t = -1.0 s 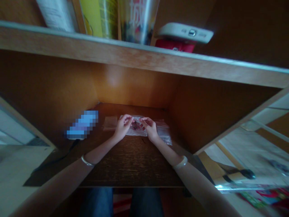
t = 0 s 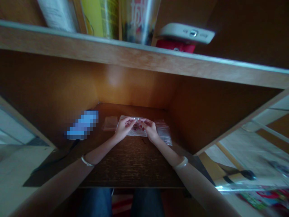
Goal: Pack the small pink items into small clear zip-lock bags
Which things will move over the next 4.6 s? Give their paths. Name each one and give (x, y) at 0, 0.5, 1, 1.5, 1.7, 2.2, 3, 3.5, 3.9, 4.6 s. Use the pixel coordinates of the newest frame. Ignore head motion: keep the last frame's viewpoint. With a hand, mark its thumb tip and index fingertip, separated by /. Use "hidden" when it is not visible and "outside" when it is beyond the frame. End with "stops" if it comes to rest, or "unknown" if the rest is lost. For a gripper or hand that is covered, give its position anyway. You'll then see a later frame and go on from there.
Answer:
small clear zip-lock bag: (137, 119) (137, 120) (137, 120) (137, 119) (137, 120) (136, 118) (137, 119) (130, 116) (122, 119) (113, 123)
left hand: (136, 121)/(136, 122) (137, 121)/(136, 122) (136, 121)/(135, 122) (137, 121)/(135, 121) (137, 122)/(136, 121) (136, 121)/(136, 121) (135, 119)/(135, 120) (130, 114)/(129, 113) (118, 110)/(118, 111) (110, 117)/(109, 114)
right hand: (139, 121)/(139, 122) (138, 122)/(138, 123) (138, 121)/(138, 123) (138, 121)/(139, 123) (138, 121)/(138, 124) (139, 121)/(140, 122) (138, 121)/(139, 124) (136, 123)/(134, 127) (128, 123)/(126, 126) (119, 127)/(119, 128)

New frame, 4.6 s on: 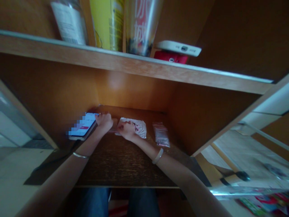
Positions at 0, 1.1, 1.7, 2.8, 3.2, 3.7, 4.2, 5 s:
small clear zip-lock bag: (161, 134) (161, 134) (148, 132) (140, 126) (139, 126) (139, 125) (140, 121) (144, 122)
left hand: (111, 119)/(109, 116) (143, 137)/(149, 138) (143, 130)/(144, 124) (137, 125)/(139, 122) (135, 126)/(138, 122) (133, 124)/(135, 123) (134, 126)/(139, 122) (132, 126)/(137, 128)
right hand: (119, 128)/(119, 129) (160, 134)/(159, 133) (149, 127)/(146, 128) (140, 123)/(138, 124) (139, 126)/(137, 126) (136, 128)/(135, 129) (137, 127)/(136, 128) (139, 122)/(139, 122)

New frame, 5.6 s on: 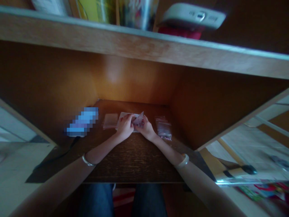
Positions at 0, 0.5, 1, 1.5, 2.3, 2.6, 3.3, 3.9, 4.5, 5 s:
small clear zip-lock bag: (139, 119) (144, 116) (141, 109) (142, 109) (135, 112) (135, 110) (140, 108) stops
left hand: (130, 124)/(136, 117) (132, 121)/(136, 114) (134, 116)/(136, 116) (135, 116)/(135, 118) (131, 113)/(130, 114) (130, 111)/(129, 114) (132, 113)/(132, 115) (134, 114)/(133, 115) stops
right hand: (134, 126)/(138, 117) (139, 119)/(142, 117) (144, 116)/(142, 116) (145, 115)/(144, 116) (135, 123)/(136, 118) (136, 121)/(137, 118) (142, 116)/(141, 116) (143, 116)/(142, 118) (142, 117)/(141, 118) (141, 118)/(140, 119)

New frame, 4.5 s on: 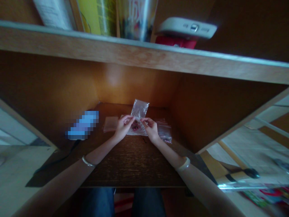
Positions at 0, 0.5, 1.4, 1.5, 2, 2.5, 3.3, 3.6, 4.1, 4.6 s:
small clear zip-lock bag: (140, 110) (140, 111) (141, 112) (140, 112) (143, 113) (142, 113) (140, 111) (139, 110) (140, 110) (144, 114)
left hand: (135, 118)/(134, 119) (135, 119)/(134, 119) (137, 121)/(137, 122) (137, 121)/(137, 122) (137, 120)/(138, 120) (138, 121)/(139, 122) (137, 120)/(137, 121) (136, 119)/(137, 122) (135, 118)/(137, 122) (139, 120)/(139, 126)
right hand: (142, 120)/(141, 121) (141, 120)/(140, 121) (140, 121)/(139, 122) (140, 122)/(139, 122) (139, 121)/(139, 122) (139, 121)/(139, 122) (140, 121)/(139, 123) (141, 119)/(139, 123) (140, 121)/(140, 122) (138, 122)/(139, 127)

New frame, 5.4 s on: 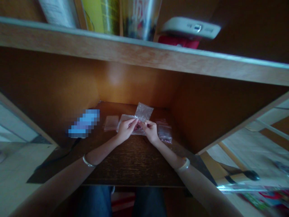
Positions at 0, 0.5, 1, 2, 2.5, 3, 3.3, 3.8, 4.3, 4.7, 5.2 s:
small clear zip-lock bag: (144, 112) (139, 111) (123, 115) (111, 123) stops
small clear zip-lock bag: hidden hidden (165, 131) (163, 131) (158, 139) (141, 123) (142, 117) (142, 122) (144, 121) (143, 122) (141, 123)
left hand: (138, 121)/(138, 126) (136, 119)/(135, 118) (116, 115)/(114, 110) (151, 133)/(152, 129) (157, 133)/(158, 126) (136, 117)/(135, 112) (138, 121)/(140, 118) (137, 124)/(139, 122) (136, 124)/(136, 124) (134, 121)/(134, 122) (134, 124)/(137, 124)
right hand: (140, 121)/(147, 129) (143, 118)/(144, 125) (126, 121)/(126, 127) (165, 130)/(162, 127) (162, 132)/(162, 134) (142, 119)/(141, 121) (140, 116)/(141, 121) (139, 121)/(138, 127) (138, 124)/(136, 126) (136, 126)/(137, 129) (136, 126)/(135, 129)

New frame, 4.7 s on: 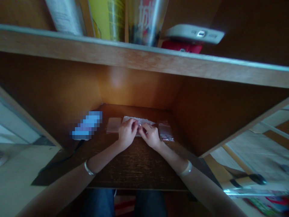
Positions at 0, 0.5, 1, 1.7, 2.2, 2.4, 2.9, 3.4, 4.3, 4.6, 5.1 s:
left hand: (136, 123)/(137, 124) (136, 126)/(140, 126) (135, 126)/(142, 121) (138, 127)/(143, 122) (141, 128)/(147, 122) (141, 128)/(145, 125) (139, 126)/(141, 123) (138, 126)/(139, 122) (136, 129)/(139, 127) stops
right hand: (139, 127)/(139, 131) (139, 128)/(137, 131) (138, 128)/(137, 130) (143, 118)/(140, 122) (146, 116)/(141, 122) (146, 116)/(142, 121) (146, 117)/(146, 119) (147, 117)/(147, 119) (141, 124)/(151, 112) (140, 123)/(147, 113) (141, 122)/(149, 114)

